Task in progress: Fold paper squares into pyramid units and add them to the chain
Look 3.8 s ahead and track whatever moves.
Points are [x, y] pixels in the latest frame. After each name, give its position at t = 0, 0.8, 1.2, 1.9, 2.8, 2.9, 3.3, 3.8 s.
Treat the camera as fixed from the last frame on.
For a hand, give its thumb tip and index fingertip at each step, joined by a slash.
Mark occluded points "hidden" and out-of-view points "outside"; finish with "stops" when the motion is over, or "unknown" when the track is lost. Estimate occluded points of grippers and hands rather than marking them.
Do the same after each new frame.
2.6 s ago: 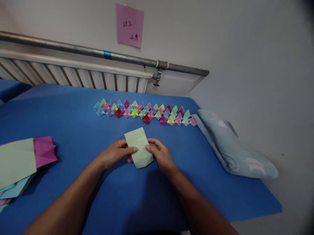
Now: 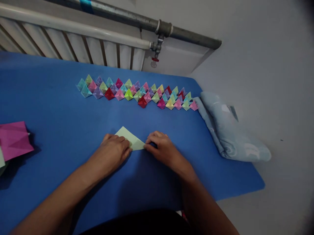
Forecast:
light green origami paper: [128, 139] [128, 139] [131, 139] [137, 131] [140, 152] stops
left hand: [130, 148]/[126, 152] [129, 147]/[132, 148] [135, 155]/[133, 148] [129, 129]/[125, 134] [133, 143]/[132, 139] [133, 141]/[133, 139] [133, 147]/[137, 150] [130, 148]/[137, 151]
right hand: [145, 145]/[146, 147] [145, 147]/[141, 141] [145, 148]/[142, 141] [161, 125]/[157, 121] [140, 143]/[139, 130] [139, 143]/[138, 130] [144, 145]/[141, 133] [148, 165]/[138, 159]

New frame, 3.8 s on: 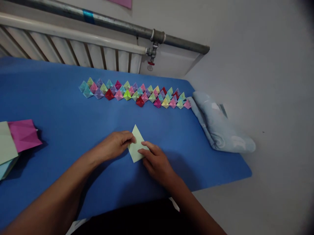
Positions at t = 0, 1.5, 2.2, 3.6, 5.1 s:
light green origami paper: [137, 144] [138, 139] [136, 139] [129, 121] [129, 136]
left hand: [130, 141]/[136, 144] [134, 144]/[129, 146] [130, 143]/[128, 142] [123, 121]/[121, 127] [132, 133]/[132, 126]
right hand: [146, 156]/[137, 151] [148, 148]/[149, 152] [139, 143]/[138, 130] [136, 120]/[133, 122] [131, 135]/[125, 132]

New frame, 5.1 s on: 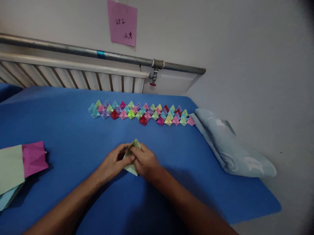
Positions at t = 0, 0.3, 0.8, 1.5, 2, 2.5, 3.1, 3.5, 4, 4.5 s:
left hand: [135, 156]/[135, 147] [128, 153]/[130, 150] [126, 152]/[130, 145] [125, 153]/[131, 146] [125, 155]/[133, 149] [127, 158]/[136, 153] [129, 156]/[131, 159] [128, 153]/[131, 150] [129, 151]/[128, 144] [132, 153]/[131, 149]
right hand: [134, 156]/[128, 153] [131, 155]/[124, 147] [135, 151]/[131, 136] [136, 152]/[134, 141] [138, 151]/[134, 144] [136, 153]/[132, 138] [133, 159]/[131, 158] [138, 154]/[131, 153] [140, 155]/[129, 154] [132, 153]/[135, 155]

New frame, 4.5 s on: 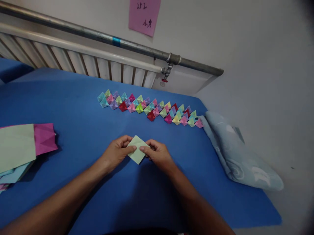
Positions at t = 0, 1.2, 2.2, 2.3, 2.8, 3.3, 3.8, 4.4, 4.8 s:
left hand: [141, 146]/[139, 143] [133, 152]/[139, 154] [134, 154]/[137, 154] [135, 153]/[138, 154] [135, 150]/[137, 152] [132, 146]/[131, 149] [132, 146]/[129, 149] [132, 150]/[141, 150] [132, 152]/[134, 151]
right hand: [140, 147]/[141, 149] [145, 149]/[141, 149] [148, 155]/[142, 154] [148, 155]/[142, 154] [147, 150]/[146, 153] [147, 148]/[147, 152] [147, 147]/[149, 151] [146, 147]/[150, 149] [151, 148]/[150, 146]

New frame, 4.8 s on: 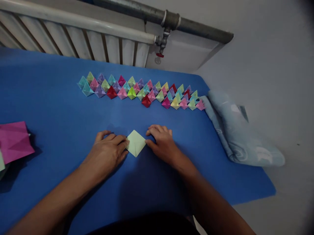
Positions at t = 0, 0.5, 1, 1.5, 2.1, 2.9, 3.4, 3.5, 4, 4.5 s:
left hand: [126, 146]/[129, 144] [129, 146]/[131, 145] [125, 147]/[130, 143] [125, 143]/[127, 145] [127, 140]/[125, 143] [128, 138]/[122, 142] [123, 142]/[131, 138] [122, 146]/[131, 141] [130, 140]/[130, 143] [131, 139]/[133, 135]
right hand: [148, 138]/[146, 136] [139, 150]/[136, 147] [136, 147]/[132, 145] [135, 144]/[133, 146] [133, 141]/[136, 143] [134, 139]/[135, 139] [134, 139]/[131, 133] [134, 139]/[132, 133] [148, 125]/[143, 120] [151, 125]/[146, 121]

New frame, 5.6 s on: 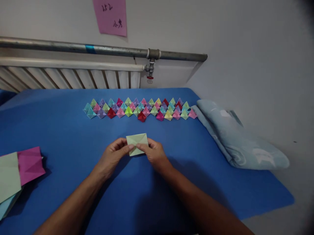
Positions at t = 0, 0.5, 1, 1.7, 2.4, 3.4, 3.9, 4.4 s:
light green origami paper: [137, 144] [135, 150] [134, 150] [134, 157] [135, 152] stops
left hand: [135, 144]/[133, 144] [131, 147]/[128, 153] [128, 148]/[130, 149] [129, 163]/[131, 162] [130, 153]/[129, 157] [130, 153]/[127, 158] [131, 153]/[127, 158] [131, 157]/[136, 156]
right hand: [137, 143]/[135, 144] [134, 150]/[131, 150] [136, 148]/[134, 147] [143, 160]/[139, 158] [142, 152]/[144, 156] [141, 152]/[144, 156] [141, 152]/[145, 155] [141, 152]/[146, 151]

